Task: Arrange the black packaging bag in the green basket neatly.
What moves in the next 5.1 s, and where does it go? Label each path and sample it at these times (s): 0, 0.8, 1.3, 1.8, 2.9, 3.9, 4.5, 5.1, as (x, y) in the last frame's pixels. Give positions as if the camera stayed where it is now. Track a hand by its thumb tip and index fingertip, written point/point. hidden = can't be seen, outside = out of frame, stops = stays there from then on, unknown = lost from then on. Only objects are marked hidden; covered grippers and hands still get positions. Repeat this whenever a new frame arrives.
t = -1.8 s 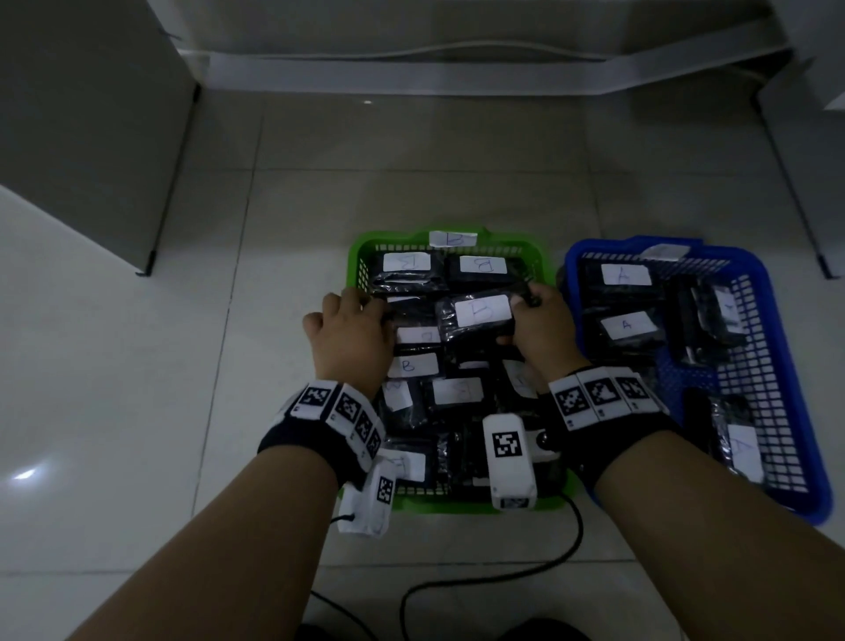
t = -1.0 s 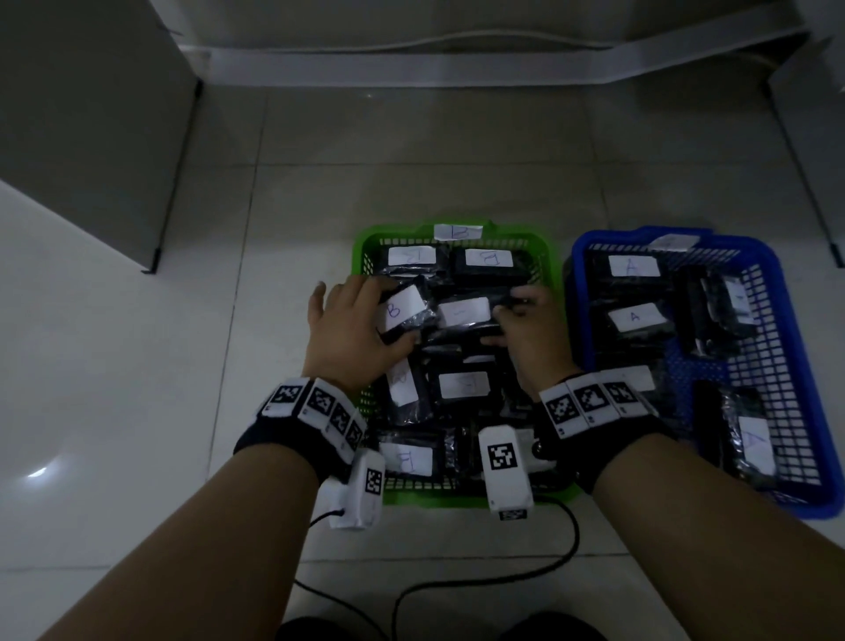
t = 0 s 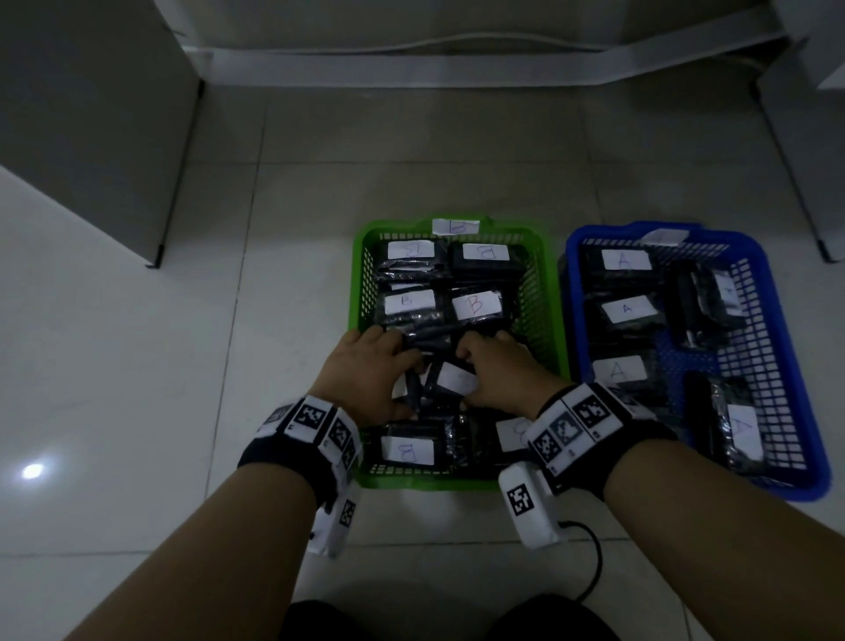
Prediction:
black bag with white label: (453, 379) (455, 338) (422, 374) (424, 367) (473, 350) (474, 373) (478, 392) (480, 375)
black bag with white label: (404, 387) (411, 387) (390, 390) (400, 387) (417, 382) (428, 388) stops
left hand: (413, 415)/(419, 360) (418, 380)/(410, 355) (376, 375)/(390, 359) (387, 387)/(389, 364) (401, 343)/(402, 313) (434, 387)/(438, 364) (433, 389)/(433, 359) (422, 385)/(424, 358)
right hand: (460, 405)/(460, 362) (467, 346)/(463, 337) (429, 379)/(431, 383) (434, 363)/(426, 346) (478, 343)/(458, 346) (489, 387)/(500, 349) (505, 400)/(488, 376) (499, 371)/(489, 363)

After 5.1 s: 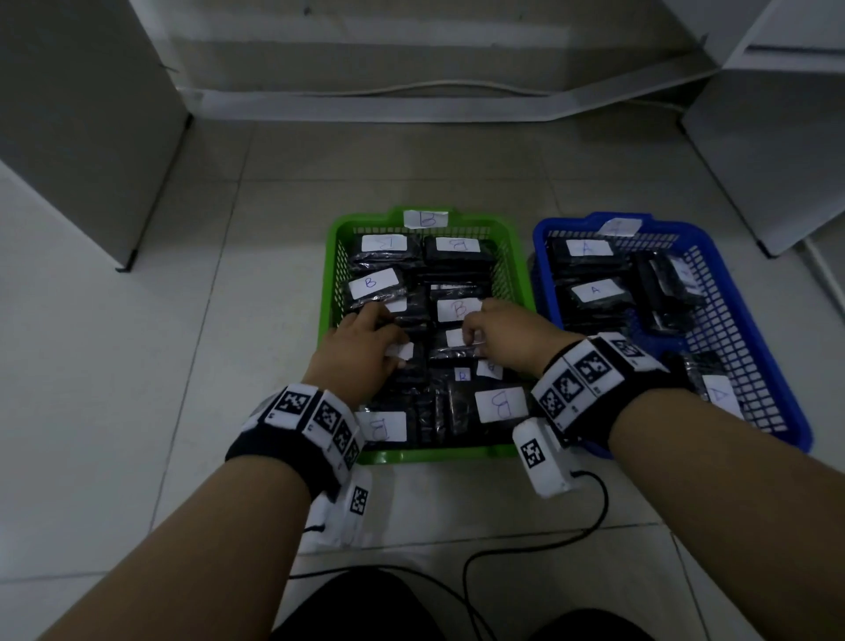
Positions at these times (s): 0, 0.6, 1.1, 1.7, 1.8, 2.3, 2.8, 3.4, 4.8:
black bag with white label: (401, 352) (374, 354) (374, 354) (391, 355) (396, 353) (401, 356) (390, 346) (402, 355) (393, 354)
black bag with white B label: (496, 404) (473, 405) (413, 381) (472, 328) (467, 340) (470, 333) (463, 340) stops
left hand: (400, 365)/(401, 340) (393, 400)/(392, 383) (361, 356)/(366, 354) (391, 374)/(393, 352) (384, 378)/(397, 355) (428, 379)/(442, 371) (443, 404)/(459, 398) (387, 374)/(407, 364) (435, 418)/(438, 391)
right hand: (478, 350)/(468, 345) (475, 436)/(459, 391) (395, 388)/(399, 376) (468, 325)/(459, 311) (465, 336)/(450, 321) (490, 366)/(470, 369) (511, 370)/(481, 351) (481, 381)/(491, 378) (465, 387)/(455, 373)

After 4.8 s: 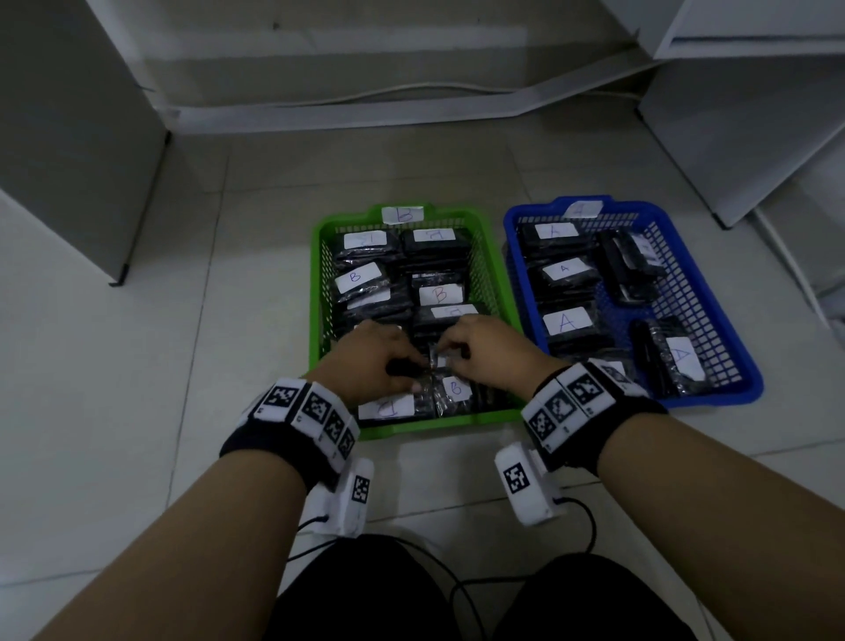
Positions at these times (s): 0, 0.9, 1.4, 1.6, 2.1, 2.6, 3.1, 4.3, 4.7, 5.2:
left hand: (423, 393)/(425, 371) (375, 337)/(384, 323) (372, 337)/(382, 318) (372, 337)/(383, 319) (376, 341)/(380, 319) (361, 351)/(360, 342) (339, 369)/(354, 343) (375, 403)/(389, 378) (325, 380)/(329, 361) (338, 416)/(341, 382)
right hand: (449, 364)/(439, 353) (454, 303)/(445, 295) (446, 293)/(451, 277) (440, 291)/(443, 272) (440, 300)/(433, 273) (452, 338)/(437, 328) (437, 372)/(422, 352) (464, 404)/(450, 370) (431, 399)/(430, 387) (462, 411)/(454, 375)

